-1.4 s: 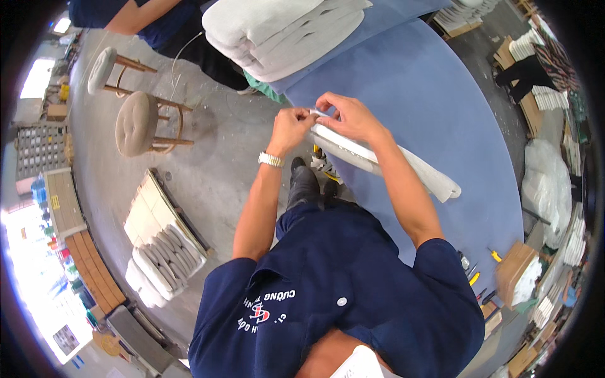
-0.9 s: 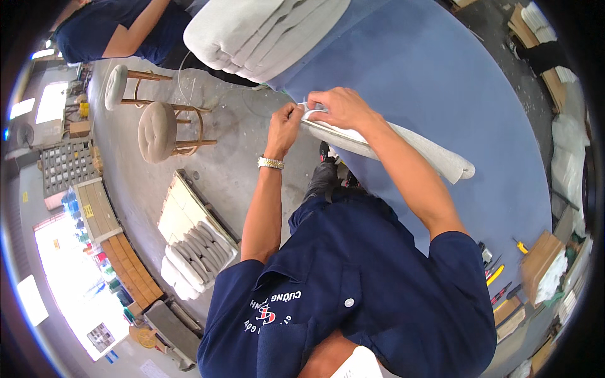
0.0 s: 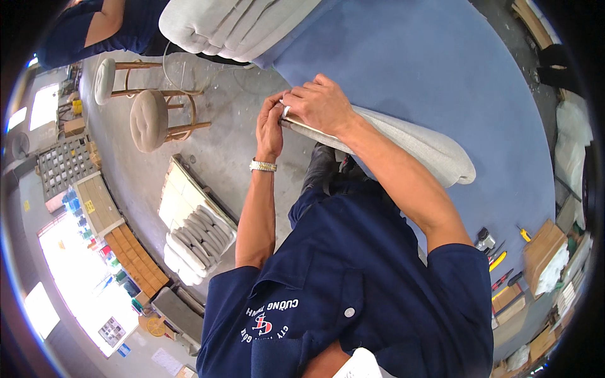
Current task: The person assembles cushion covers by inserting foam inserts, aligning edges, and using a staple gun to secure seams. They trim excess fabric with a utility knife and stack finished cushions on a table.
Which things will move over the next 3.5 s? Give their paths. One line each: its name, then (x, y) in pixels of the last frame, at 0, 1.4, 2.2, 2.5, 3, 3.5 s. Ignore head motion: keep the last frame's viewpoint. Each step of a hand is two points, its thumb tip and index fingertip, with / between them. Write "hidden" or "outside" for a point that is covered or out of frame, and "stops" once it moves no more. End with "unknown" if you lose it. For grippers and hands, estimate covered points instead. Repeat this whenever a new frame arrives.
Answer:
light grey fabric-covered cushion: (392, 144) (401, 119) (401, 122) (375, 140) (384, 149) (391, 117)
left hand: (277, 104)/(287, 91) (313, 134)/(310, 108) (314, 138)/(311, 114) (299, 167)/(296, 138) (310, 140)/(308, 129) (315, 134)/(305, 109)
right hand: (290, 110)/(288, 98) (317, 125)/(317, 122) (318, 142)/(318, 140) (455, 132)/(452, 125) (441, 155)/(457, 143) (471, 146)/(490, 130)

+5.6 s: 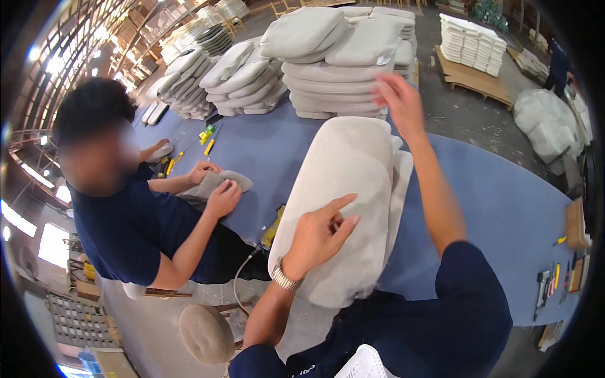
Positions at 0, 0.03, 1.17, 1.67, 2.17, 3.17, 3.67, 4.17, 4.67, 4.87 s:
light grey fabric-covered cushion: (301, 31) (301, 31) (308, 31) outside (477, 44) (462, 228) stops
light grey fabric-covered cushion: (365, 42) (365, 42) (365, 42) (365, 42) (365, 42) (365, 42) (372, 39) (464, 111) (505, 288) (493, 320)
left hand: (347, 221)/(346, 200) (353, 213)/(353, 193) (362, 213)/(362, 198) (362, 215)/(364, 204) (370, 227)/(370, 207) (352, 243)/(354, 222) (353, 241)/(352, 221) (366, 257)/(368, 234) (342, 319)/(345, 306) (358, 348)/(362, 337)
right hand: (385, 93)/(379, 89) (357, 70)/(351, 64) (308, 30)/(314, 35) outside (501, 122)/(512, 109) (372, 71)/(367, 75) (369, 45)/(372, 54) (500, 163)/(494, 155) (495, 324)/(493, 312) (488, 350)/(487, 341)

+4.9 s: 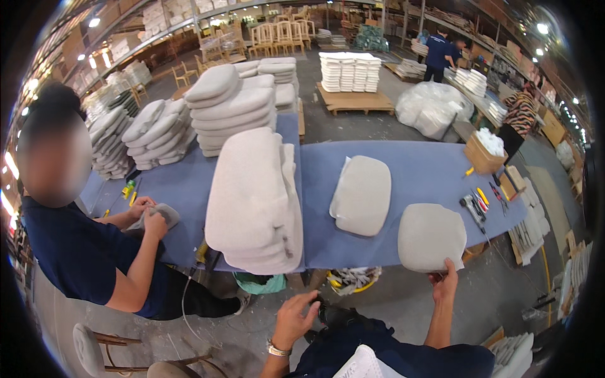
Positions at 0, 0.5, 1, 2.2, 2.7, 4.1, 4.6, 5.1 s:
light grey fabric-covered cushion: (362, 196) (362, 196) (362, 196) (329, 167) (339, 164) stops
light grey fabric-covered cushion: (432, 237) (442, 197) (430, 199) (430, 199) (430, 199) (447, 169) (432, 173) (433, 174)
left hand: (319, 305)/(316, 293) (340, 309)/(333, 299) (362, 247)/(359, 248) (313, 205)/(313, 208) (396, 242)/(390, 229) (455, 164)/(437, 148) (446, 177)/(424, 168) (433, 201)/(417, 194)
right hand: (448, 257)/(443, 257) (463, 220)/(454, 221) (420, 295)/(418, 295) (427, 282)/(424, 283) (442, 267)/(439, 269) (467, 197)/(462, 195) (436, 128)/(434, 135) (450, 137)/(442, 138)

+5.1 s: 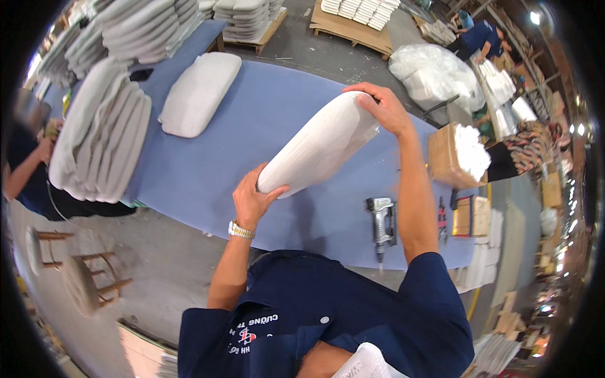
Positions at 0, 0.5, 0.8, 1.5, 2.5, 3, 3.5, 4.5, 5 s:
light grey fabric-covered cushion: (320, 144) (244, 161) (222, 178) (220, 171) (215, 217) (230, 207) (267, 187) (279, 207) (271, 199)
left hand: (286, 186)/(263, 166) (221, 132)/(201, 128) (211, 141)/(180, 151) (195, 154)/(176, 146) (149, 184)/(156, 172) (220, 199)/(194, 167) (251, 193)/(228, 166) (236, 260)/(224, 233) (225, 259)/(211, 229)
right hand: (354, 98)/(349, 95) (245, 120)/(243, 84) (201, 122)/(216, 126) (232, 136)/(227, 117) (216, 195)/(210, 184) (241, 139)/(232, 156) (267, 134)/(262, 135) (238, 251)/(242, 248) (211, 247)/(233, 254)

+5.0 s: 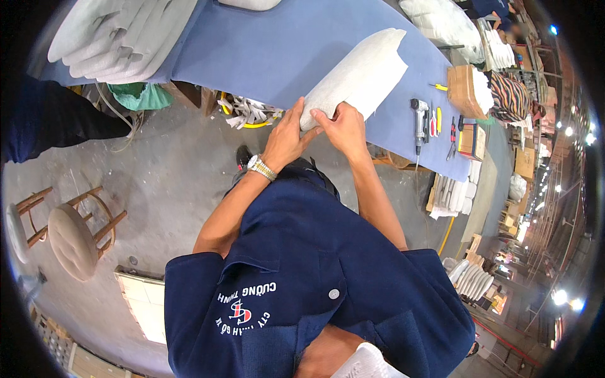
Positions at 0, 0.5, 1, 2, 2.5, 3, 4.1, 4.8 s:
light grey fabric-covered cushion: (357, 77) (353, 76) (351, 73) (420, 74) (425, 56) (433, 57) (419, 36) (414, 67)
left hand: (317, 130)/(302, 97) (308, 131)/(296, 100) (312, 132)/(297, 98) (438, 80)/(416, 57) (436, 50)/(419, 33) (450, 54)/(442, 33) (404, 56)/(390, 34) (379, 66)/(378, 42)
right hand: (313, 113)/(332, 123) (303, 115)/(315, 117) (316, 104)/(320, 105) (433, 54)/(422, 75) (443, 27)/(429, 43) (460, 44)/(445, 54) (447, 30)/(447, 26) (435, 73)/(427, 72)

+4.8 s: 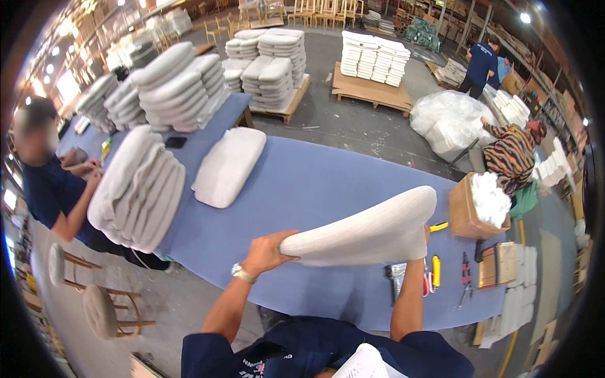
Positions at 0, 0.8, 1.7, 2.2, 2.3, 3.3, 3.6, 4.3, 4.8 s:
light grey fabric-covered cushion: (367, 234) (286, 240) (313, 225) (306, 254) (296, 271) (324, 274) (324, 272) (306, 266) (299, 248)
left hand: (300, 258)/(297, 232) (280, 165)/(287, 165) (307, 253)/(287, 228) (291, 216)/(290, 221) (296, 219)/(291, 223) (320, 235)/(319, 246) (317, 231)/(321, 241) (285, 207)/(285, 205) (273, 217)/(283, 216)
right hand: (413, 221)/(405, 222) (288, 202)/(271, 197) (315, 158)/(296, 164) (338, 160)/(318, 171) (326, 190)/(316, 195) (349, 229)/(349, 216) (343, 216)/(344, 213) (294, 195)/(292, 199) (292, 205)/(292, 210)

